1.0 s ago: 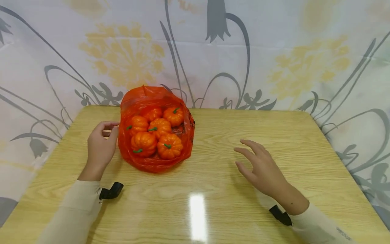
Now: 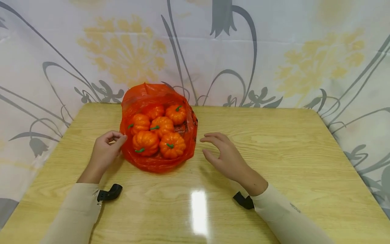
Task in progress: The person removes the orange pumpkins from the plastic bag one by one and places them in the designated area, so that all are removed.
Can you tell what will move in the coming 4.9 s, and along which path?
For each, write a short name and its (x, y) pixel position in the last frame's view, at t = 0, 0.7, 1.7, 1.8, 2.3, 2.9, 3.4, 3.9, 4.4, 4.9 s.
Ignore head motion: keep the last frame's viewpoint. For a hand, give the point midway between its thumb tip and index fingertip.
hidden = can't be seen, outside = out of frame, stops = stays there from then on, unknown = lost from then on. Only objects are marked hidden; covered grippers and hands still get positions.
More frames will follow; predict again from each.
small orange pumpkin: (172, 146) (172, 146) (173, 145) (173, 145) (174, 145) (175, 145) (175, 145) (178, 140) (187, 128) (198, 119)
right hand: (203, 146) (178, 139) (176, 147) (177, 147) (178, 145) (178, 146) (178, 146) (181, 140) (191, 128) (202, 120)

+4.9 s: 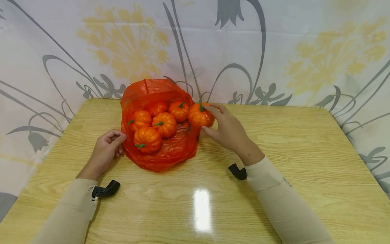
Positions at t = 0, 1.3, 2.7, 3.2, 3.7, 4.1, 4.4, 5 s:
small orange pumpkin: (201, 116) (220, 114) stops
right hand: (205, 117) (223, 115) (225, 116) (224, 115) (216, 110) (200, 116) (190, 119) (164, 124)

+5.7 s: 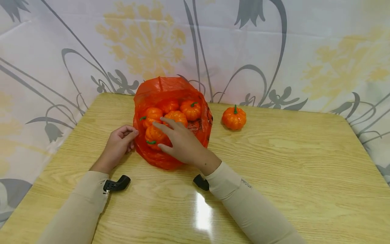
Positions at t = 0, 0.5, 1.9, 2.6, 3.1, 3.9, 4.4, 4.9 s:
small orange pumpkin: (157, 137) (157, 138) (158, 139) (160, 138) (164, 135) (167, 127) (173, 123) (198, 123)
right hand: (158, 135) (158, 137) (160, 141) (161, 139) (165, 137) (168, 130) (175, 125) (201, 125)

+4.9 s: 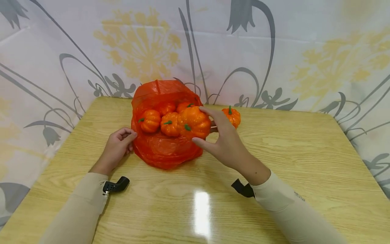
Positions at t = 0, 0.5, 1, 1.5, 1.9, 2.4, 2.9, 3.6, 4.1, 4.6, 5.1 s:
small orange pumpkin: (194, 123) (211, 127) (222, 121) (231, 116) (238, 113) (246, 111) (252, 110) (257, 113) (257, 116) (255, 122) (255, 122)
right hand: (197, 125) (215, 128) (227, 123) (234, 117) (241, 113) (249, 110) (254, 108) (258, 110) (259, 113) (258, 117) (259, 118)

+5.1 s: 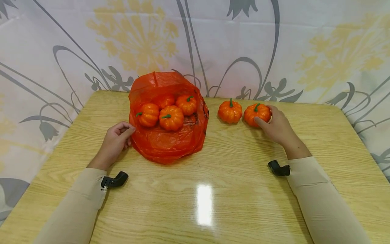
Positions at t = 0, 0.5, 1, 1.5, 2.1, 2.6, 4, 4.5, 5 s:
right hand: (262, 112) (262, 112) (261, 112) (262, 111) (257, 104) (220, 119) (168, 119) stops

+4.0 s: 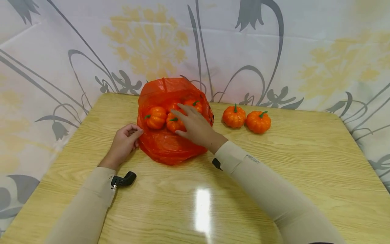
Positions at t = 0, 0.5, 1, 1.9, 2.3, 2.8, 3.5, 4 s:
small orange pumpkin: (177, 122) (176, 122) (177, 123) (185, 125) (193, 124) (200, 122) (218, 114) (235, 115)
right hand: (175, 121) (174, 123) (176, 124) (184, 125) (191, 124) (199, 121) (219, 115) (235, 116)

